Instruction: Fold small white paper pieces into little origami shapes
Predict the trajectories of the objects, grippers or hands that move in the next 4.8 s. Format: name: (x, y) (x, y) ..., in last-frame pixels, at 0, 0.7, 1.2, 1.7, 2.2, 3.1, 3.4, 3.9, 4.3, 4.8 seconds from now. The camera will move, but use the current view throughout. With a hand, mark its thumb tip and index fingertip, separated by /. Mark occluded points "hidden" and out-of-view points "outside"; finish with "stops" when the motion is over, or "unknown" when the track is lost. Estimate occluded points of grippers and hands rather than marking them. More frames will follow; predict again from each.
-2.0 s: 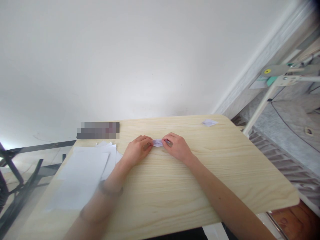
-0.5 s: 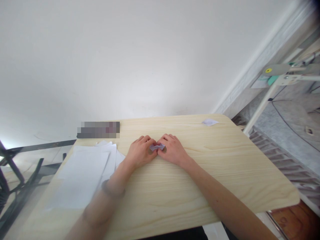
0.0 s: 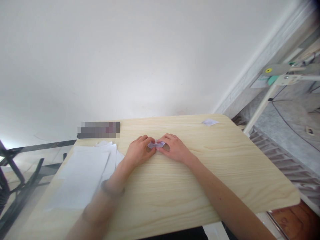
small folded white origami shape: (157, 145) (157, 140) (157, 142) (157, 140) (157, 139) (175, 131) (193, 130) (214, 129) stops
left hand: (155, 148)/(156, 144) (149, 142)/(152, 142) (150, 141)/(152, 141) (149, 140)/(150, 139) (149, 140)/(150, 138) (152, 143)/(153, 139) stops
right hand: (159, 149)/(158, 144) (168, 140)/(164, 141) (167, 139)/(163, 139) (166, 139)/(163, 137) (167, 137)/(164, 136) (184, 129)/(181, 129) (202, 128)/(200, 128) (223, 129)/(222, 129) (222, 128)/(222, 128) (176, 134)/(173, 132)

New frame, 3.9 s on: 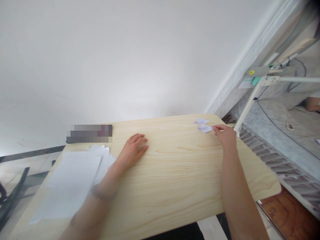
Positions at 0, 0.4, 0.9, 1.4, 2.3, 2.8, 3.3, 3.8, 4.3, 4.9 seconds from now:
white paper sheet with torn edge: (75, 170) (75, 170) (75, 170) (75, 170) (62, 187) (61, 186) (35, 193) (128, 147) (143, 136) (145, 127)
left hand: (147, 147)/(148, 141) (147, 147)/(148, 141) (147, 147)/(149, 141) (106, 155)/(97, 153) (85, 160)/(87, 163) (85, 159)/(86, 162) (96, 142)/(94, 146) (128, 128)/(127, 130) (141, 137)/(140, 135) (141, 136)/(141, 136)
right hand: (213, 128)/(213, 128) (212, 127)/(213, 127) (169, 135)/(166, 133) (156, 146)/(151, 143) (156, 146)/(152, 143) (156, 146)/(152, 143) (156, 146)/(152, 143) (153, 143)/(149, 137) (156, 137)/(155, 135) (156, 137)/(154, 136)

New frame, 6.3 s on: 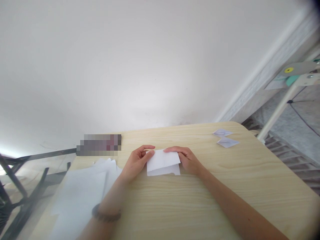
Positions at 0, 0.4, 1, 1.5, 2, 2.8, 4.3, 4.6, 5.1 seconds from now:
white paper sheet with torn edge: (163, 161) (161, 161) (162, 162) (162, 164) (162, 168) (166, 168) (161, 167) (160, 165) (150, 160)
left hand: (153, 151)/(155, 148) (156, 154)/(157, 150) (157, 156)/(156, 152) (157, 156)/(156, 153) (160, 157)/(161, 159) (158, 159)/(160, 160) (157, 157)/(160, 158) (146, 148)/(147, 151) (141, 157)/(140, 157)
right hand: (176, 154)/(164, 154) (169, 156)/(165, 148) (169, 153)/(167, 153) (169, 154)/(167, 154) (166, 159)/(163, 157) (172, 158)/(168, 160) (169, 156)/(165, 155) (169, 156)/(165, 155) (158, 150)/(155, 150)

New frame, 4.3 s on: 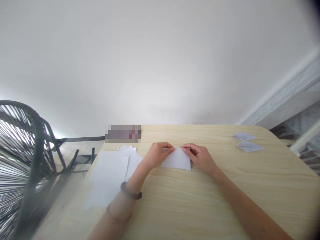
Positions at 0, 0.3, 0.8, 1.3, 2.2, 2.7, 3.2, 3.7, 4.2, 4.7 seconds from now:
white paper sheet with torn edge: (177, 159) (175, 157) (167, 151) (154, 153) (167, 154) stops
left hand: (174, 149)/(176, 151) (164, 140)/(164, 143) (159, 147)/(158, 147) (131, 152)/(131, 153) (116, 141)/(122, 123) unknown
right hand: (184, 150)/(181, 149) (185, 150)/(181, 149) (176, 143)/(172, 143) (162, 145)/(159, 145) (174, 144)/(171, 146) stops

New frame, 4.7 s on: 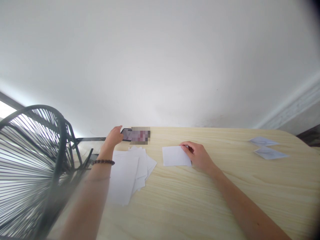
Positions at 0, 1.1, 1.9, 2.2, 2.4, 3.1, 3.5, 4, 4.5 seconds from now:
left hand: (120, 135)/(122, 126) (141, 131)/(143, 128) (173, 149)/(174, 152) (173, 150)/(176, 149) (171, 149)/(175, 147) (178, 153)/(180, 146) stops
right hand: (183, 147)/(180, 148) (184, 147)/(180, 148) (182, 149)/(180, 147) (182, 149)/(181, 149) (181, 149)/(181, 146) (189, 150)/(185, 148) (189, 156)/(182, 150) stops

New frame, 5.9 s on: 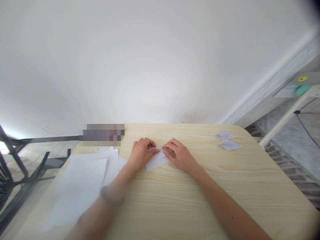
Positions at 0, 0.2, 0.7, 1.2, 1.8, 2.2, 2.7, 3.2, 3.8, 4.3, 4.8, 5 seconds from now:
left hand: (158, 149)/(154, 147) (158, 149)/(157, 147) (158, 149)/(160, 152) (157, 147)/(158, 150) (158, 148)/(158, 152) (151, 144)/(153, 139) (82, 148)/(80, 137) (83, 144)/(92, 133) (89, 144)/(96, 131) (96, 144)/(104, 136) (158, 144)/(159, 149) (158, 145)/(156, 153)
right hand: (166, 152)/(163, 149) (165, 153)/(164, 153) (165, 153)/(167, 157) stops

